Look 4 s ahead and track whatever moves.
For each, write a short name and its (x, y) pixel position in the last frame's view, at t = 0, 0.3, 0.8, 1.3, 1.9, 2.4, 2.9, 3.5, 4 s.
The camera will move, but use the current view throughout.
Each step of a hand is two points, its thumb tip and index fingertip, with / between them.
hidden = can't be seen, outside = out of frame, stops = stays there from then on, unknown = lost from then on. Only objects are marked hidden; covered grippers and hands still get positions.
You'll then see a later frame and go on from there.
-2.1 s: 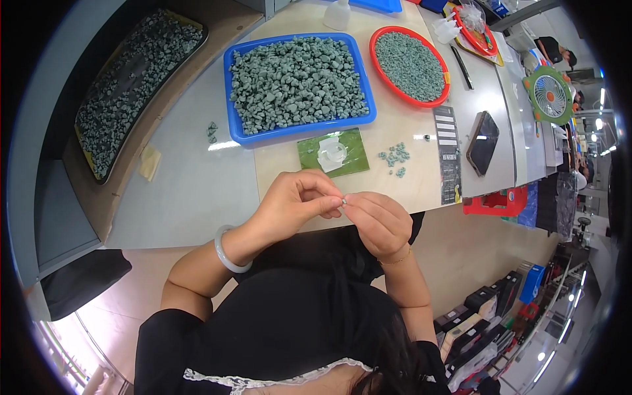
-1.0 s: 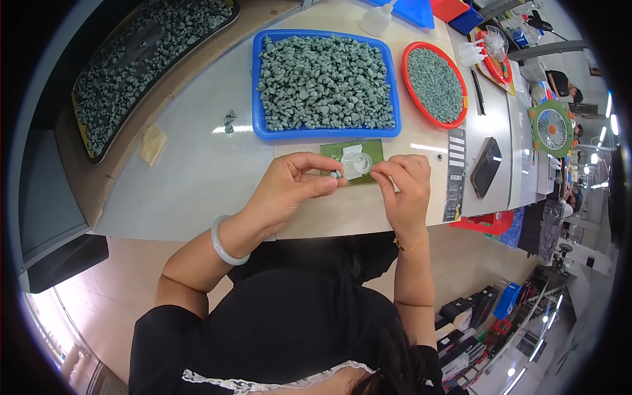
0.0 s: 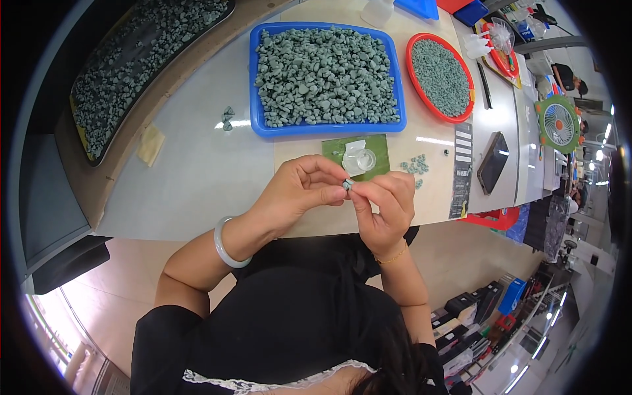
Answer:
grey-green toy figure body: (347, 185) (346, 186) (361, 192) (388, 200) hidden hidden hidden hidden hidden
tiny grey-green plastic part: (350, 189) (348, 190) (363, 194) (390, 202) hidden hidden hidden hidden hidden
grey-green toy figure body: (227, 126) (227, 126) (227, 126) (227, 126) hidden hidden hidden (355, 199) hidden
left hand: (342, 189)/(344, 177) (341, 189)/(343, 180) (356, 197)/(356, 185) (384, 208)/(383, 190) (251, 113)/(255, 103) (266, 124)/(275, 117) (341, 177)/(347, 165) (371, 200)/(370, 200) (367, 199)/(361, 205)
right hand: (351, 189)/(357, 186) (354, 193)/(353, 188) (395, 209)/(413, 202) (403, 244)/(412, 244) (452, 218)/(455, 214) (463, 170)/(463, 166) (450, 179)/(448, 181) (378, 204)/(381, 199) (365, 207)/(375, 201)

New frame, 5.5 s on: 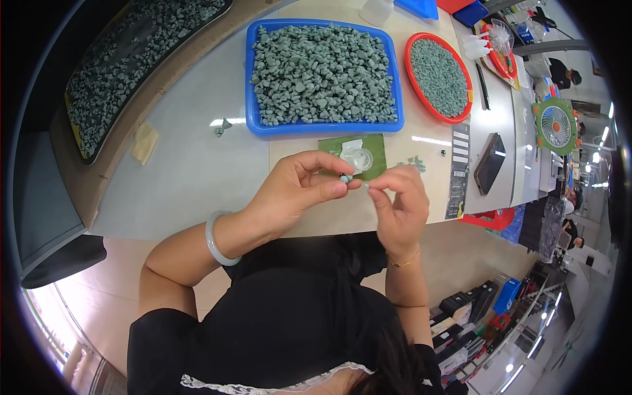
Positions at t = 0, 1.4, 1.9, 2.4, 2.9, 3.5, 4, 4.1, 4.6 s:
grey-green toy figure body: (346, 178) (360, 96) hidden hidden hidden hidden hidden hidden hidden
tiny grey-green plastic part: (366, 185) (362, 99) hidden hidden hidden hidden hidden hidden hidden
grey-green toy figure body: (219, 130) hidden hidden hidden (335, 232) hidden hidden hidden hidden
left hand: (344, 184)/(349, 169) (353, 115)/(359, 87) (250, 134)/(252, 116) (216, 117)/(219, 107) (390, 262)/(397, 255) (398, 264)/(389, 254) (411, 260)/(396, 259) (410, 266)/(394, 264) (310, 191)/(308, 193)
right hand: (367, 186)/(376, 182) (452, 193)/(455, 188) (457, 187)/(458, 183) (461, 200)/(464, 201) (439, 251)/(442, 246) (414, 276)/(420, 269) (416, 279)/(423, 270) (406, 275)/(414, 268) (317, 196)/(329, 190)

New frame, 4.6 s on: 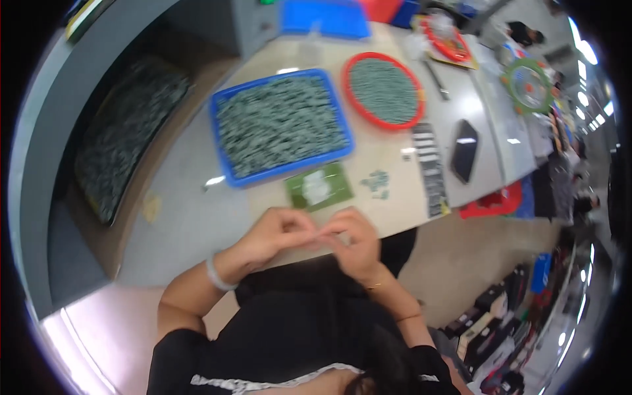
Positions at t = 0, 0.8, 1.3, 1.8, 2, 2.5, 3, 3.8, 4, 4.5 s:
grey-green toy figure body: hidden (266, 179) (256, 185) (255, 189) (259, 192) (259, 197) (256, 202) hidden hidden hidden
tiny grey-green plastic part: hidden (288, 175) (276, 179) (268, 189) (262, 194) (260, 198) (257, 203) hidden hidden hidden
grey-green toy figure body: (204, 188) (204, 188) (204, 188) (204, 188) (204, 188) (204, 188) (204, 188) (227, 191) hidden hidden
left hand: (314, 235)/(313, 237) (263, 181)/(264, 178) (256, 190)/(258, 180) (253, 193)/(255, 184) (257, 197)/(257, 188) (256, 201)/(259, 193) (255, 208)/(259, 199) (240, 207)/(241, 201) (296, 221)/(299, 217) (316, 228)/(322, 224)
right hand: (319, 237)/(325, 232) (293, 175)/(294, 173) (281, 178)/(281, 177) (269, 191)/(271, 188) (263, 195)/(266, 192) (263, 199)/(260, 196) (282, 225)/(290, 212) (391, 195)/(393, 191) (394, 188)/(394, 185) (349, 208)/(349, 207)

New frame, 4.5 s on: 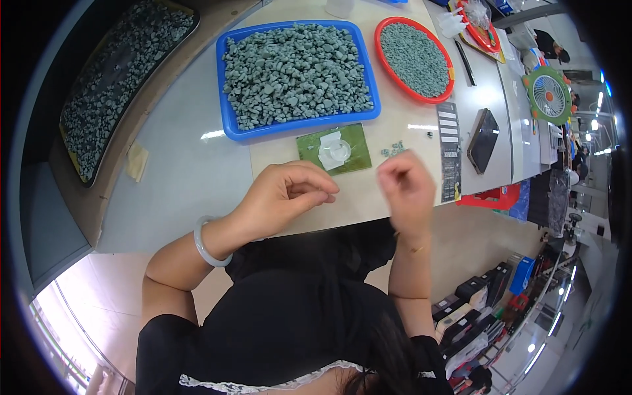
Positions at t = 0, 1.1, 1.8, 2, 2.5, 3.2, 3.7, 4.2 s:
grey-green toy figure body: hidden hidden (304, 158) (308, 165) (312, 175) (283, 115) hidden hidden
tiny grey-green plastic part: hidden (294, 181) (289, 145) (280, 158) (269, 158) (234, 97) hidden hidden
left hand: (325, 200)/(336, 195) (288, 178)/(286, 183) (251, 153)/(260, 141) (258, 156)/(266, 144) (263, 162)/(269, 149) (237, 114)/(261, 74) (497, 110)/(470, 4) unknown
right hand: (380, 173)/(381, 172) (300, 176)/(302, 171) (297, 146)/(296, 142) (284, 157)/(288, 154) (278, 162)/(273, 155) (465, 193)/(472, 182) (502, 244)/(501, 235) (509, 269)/(508, 263)

